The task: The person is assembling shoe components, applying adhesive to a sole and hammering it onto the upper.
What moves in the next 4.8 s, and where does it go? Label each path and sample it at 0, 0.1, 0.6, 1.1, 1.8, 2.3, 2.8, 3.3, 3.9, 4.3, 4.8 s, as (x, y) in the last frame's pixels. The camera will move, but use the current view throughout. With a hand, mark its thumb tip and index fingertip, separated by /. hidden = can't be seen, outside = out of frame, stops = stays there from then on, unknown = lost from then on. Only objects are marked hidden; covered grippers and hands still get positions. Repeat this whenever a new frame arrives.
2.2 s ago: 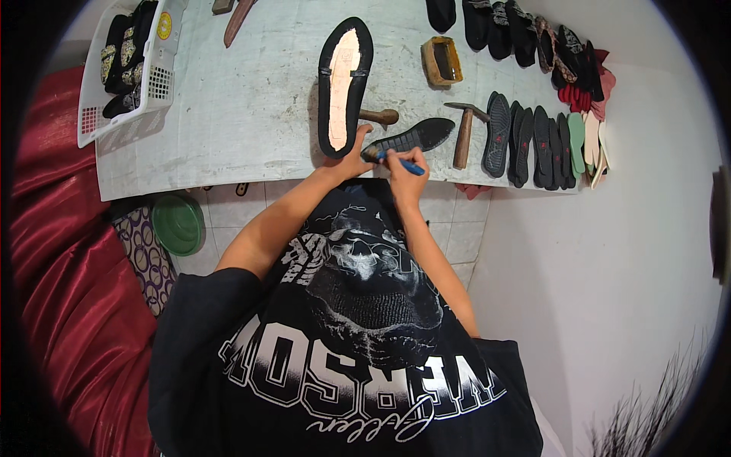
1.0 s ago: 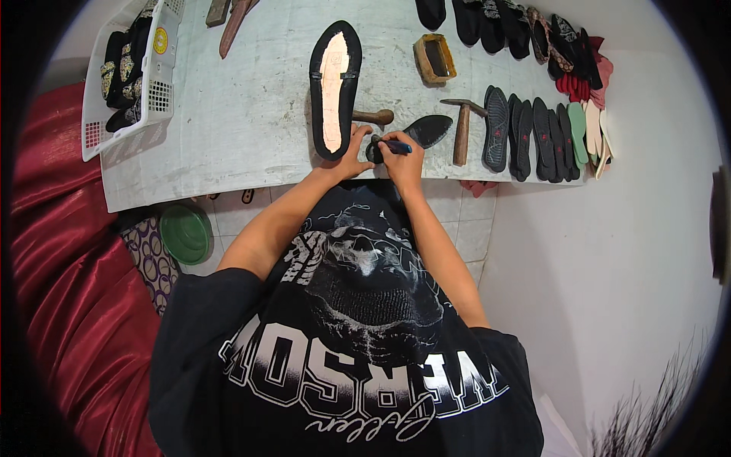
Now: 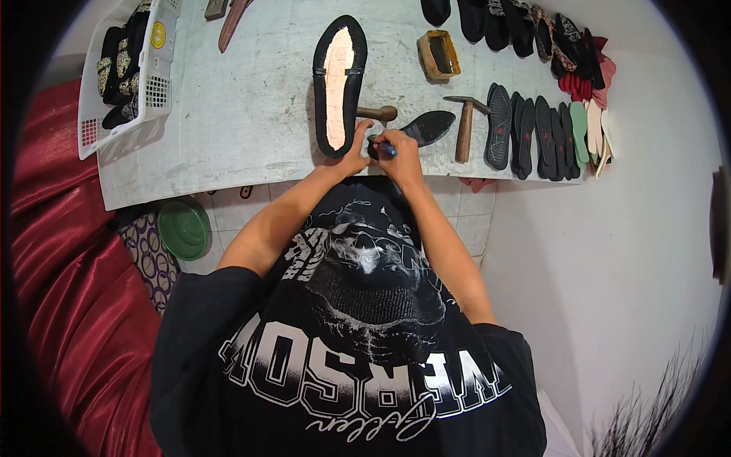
blue-handled glue brush: (385, 147) (382, 153) (385, 162) (397, 156) (409, 161) (419, 154) (404, 156) (402, 155) (439, 151) (420, 151) (446, 134)
left hand: (371, 156)/(371, 122) (374, 160)/(371, 124) (361, 157)/(372, 135) stops
right hand: (378, 148)/(380, 141) (376, 154)/(377, 147) (382, 164)/(381, 156) (379, 153)/(387, 156) (399, 160)/(405, 158) (407, 155)/(413, 153) (389, 158)/(394, 155) (391, 155)/(396, 152) (425, 148)/(431, 147) (408, 153)/(413, 151) (436, 127)/(441, 135)

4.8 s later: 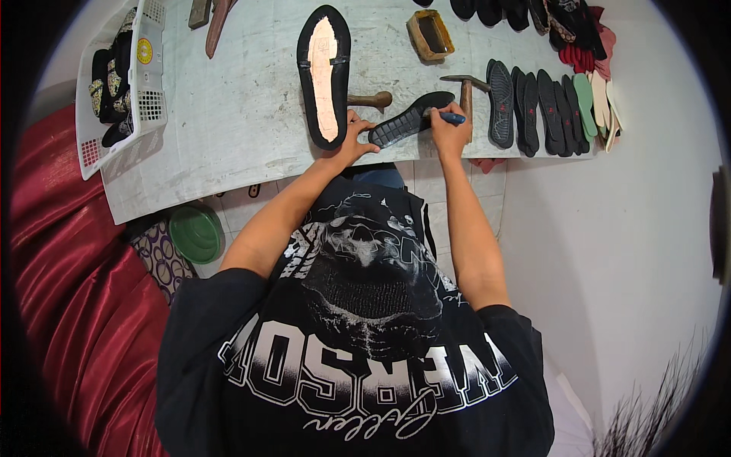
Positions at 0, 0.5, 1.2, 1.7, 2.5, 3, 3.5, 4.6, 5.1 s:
black rubber sole: (411, 120) (416, 115) (414, 116) (410, 116) (421, 107) (405, 121) (423, 116) (408, 120) (403, 129)
blue-handled glue brush: (447, 115) (396, 139) (389, 146) (409, 137) (410, 123) (443, 112) (486, 102) (456, 51) (456, 51)
left hand: (377, 152)/(373, 125) (375, 151)/(372, 124) (376, 151)/(373, 123) (375, 151)/(373, 124) (375, 151)/(372, 123) (375, 150)/(366, 124) (402, 143)/(392, 113) (379, 147)/(367, 120) (377, 159)/(364, 135)
right hand: (436, 109)/(442, 117) (383, 132)/(393, 137) (382, 144)/(385, 140) (398, 139)/(401, 134) (396, 125)/(401, 121) (424, 114)/(430, 112) (471, 98)/(466, 95) (446, 118)/(442, 91) (451, 113)/(440, 99)

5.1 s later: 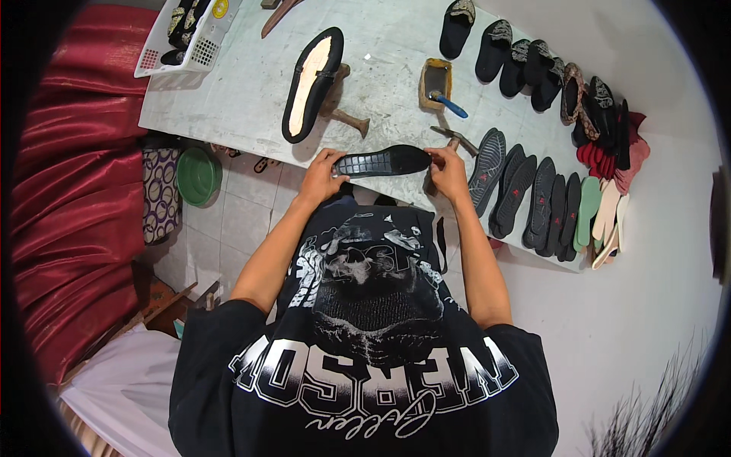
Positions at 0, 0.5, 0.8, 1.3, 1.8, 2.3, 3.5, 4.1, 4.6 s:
black rubber sole: (382, 162) (378, 162) (357, 113) (322, 84) (327, 89) (326, 89) (320, 106) stops
black shoe upper with cream underside: (312, 83) (312, 83) (312, 83) (312, 83) (312, 83) (319, 87) (312, 103) stops
left hand: (347, 179)/(346, 154) (338, 184)/(336, 157) (314, 160)/(323, 141) (298, 138)/(300, 131) (304, 141)/(304, 136) (312, 82)/(308, 62) (327, 58)/(328, 61) (336, 55)/(333, 71) (345, 73)/(335, 46)
right hand: (434, 167)/(428, 149) (433, 156)/(429, 140) (411, 82)/(410, 60) (349, 30)/(357, 22) (345, 35)/(352, 30) (341, 68)/(360, 53) (341, 68)/(355, 65) (345, 64)/(347, 81) (354, 76)/(351, 88)

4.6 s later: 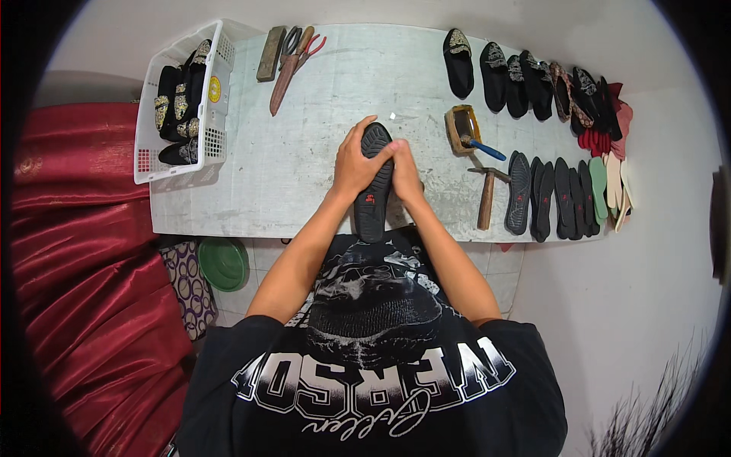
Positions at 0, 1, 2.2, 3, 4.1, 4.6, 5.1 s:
black rubber sole: (375, 185) (379, 167) (381, 182) (381, 187) (373, 183) (373, 174) (373, 175)
black shoe upper with cream underside: (375, 185) (383, 174) (386, 179) (383, 181) (376, 178) (375, 170) (374, 171)
wooden-handled hammer: (488, 195) (462, 187) (414, 160) (419, 178) (417, 202) (418, 168) (401, 160)
left hand: (396, 145)/(373, 116) (397, 156)/(370, 126) (375, 145)/(368, 125) (374, 142)/(370, 125) (371, 144)/(367, 124) (393, 186)/(370, 123) (393, 185)/(370, 124)
right hand: (397, 142)/(392, 153) (454, 207)/(456, 206) (407, 175)/(415, 182) (406, 193)/(414, 195) (413, 214)/(419, 210) (410, 188)/(420, 186) (398, 175)/(407, 174)

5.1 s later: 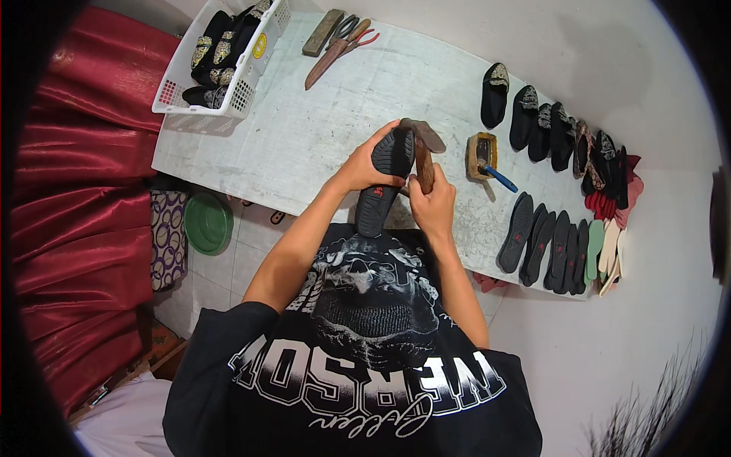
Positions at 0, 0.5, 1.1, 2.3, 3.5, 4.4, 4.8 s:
black rubber sole: (386, 171) (380, 185) (380, 177) (380, 176) (386, 178) (397, 143) (402, 135)
black shoe upper with cream underside: (386, 171) (380, 185) (380, 177) (380, 176) (394, 179) (408, 144) (412, 137)
wooden-handled hammer: (424, 157) (400, 176) (394, 182) (401, 191) (427, 170) (416, 194) (412, 205)
left hand: (403, 186)/(398, 123) (400, 182)/(399, 121) (393, 192)/(392, 129) (397, 194)/(391, 128) (396, 150)/(390, 128) (412, 107)/(405, 91) (421, 101)/(417, 84)
right hand: (412, 176)/(420, 179) (399, 194)/(407, 193) (394, 203)/(403, 200) (401, 212)/(408, 208) (414, 193)/(420, 194) (410, 213)/(417, 209) (409, 225)/(416, 224)

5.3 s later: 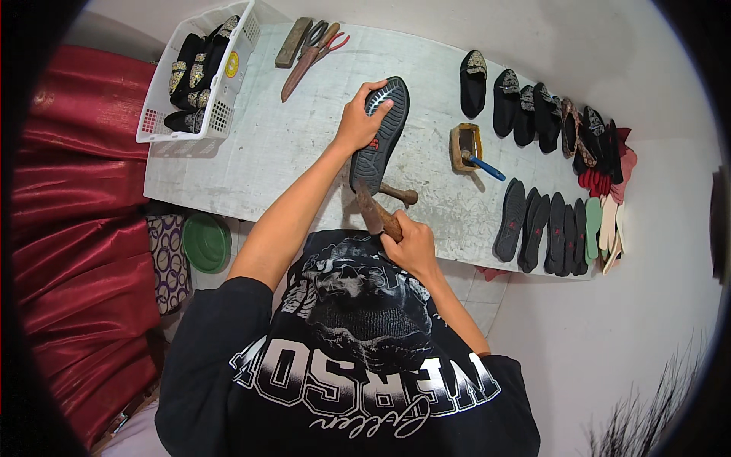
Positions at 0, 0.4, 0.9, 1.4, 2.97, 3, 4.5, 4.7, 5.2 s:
black rubber sole: (378, 139) (377, 155) (376, 156) (381, 148) (371, 171) stops
black shoe upper with cream underside: (388, 139) (382, 155) (376, 156) (381, 148) (371, 171) stops
wooden-handled hammer: (379, 215) (379, 208) (384, 210) (389, 208) (391, 178) (390, 177) (386, 197) (385, 204) (401, 174)
left hand: (392, 102)/(385, 86) (389, 119)/(385, 101) (362, 168)/(367, 112) (378, 194)/(352, 142) (371, 217)/(345, 162) (370, 217)/(345, 163) stops
right hand: (387, 232)/(396, 226) (387, 230)/(396, 221) (389, 232)/(399, 226) (392, 230)/(401, 226) (395, 200)/(404, 195) (395, 200)/(404, 195) (389, 221)/(398, 215) (392, 226)/(402, 218) (400, 197)/(410, 192)

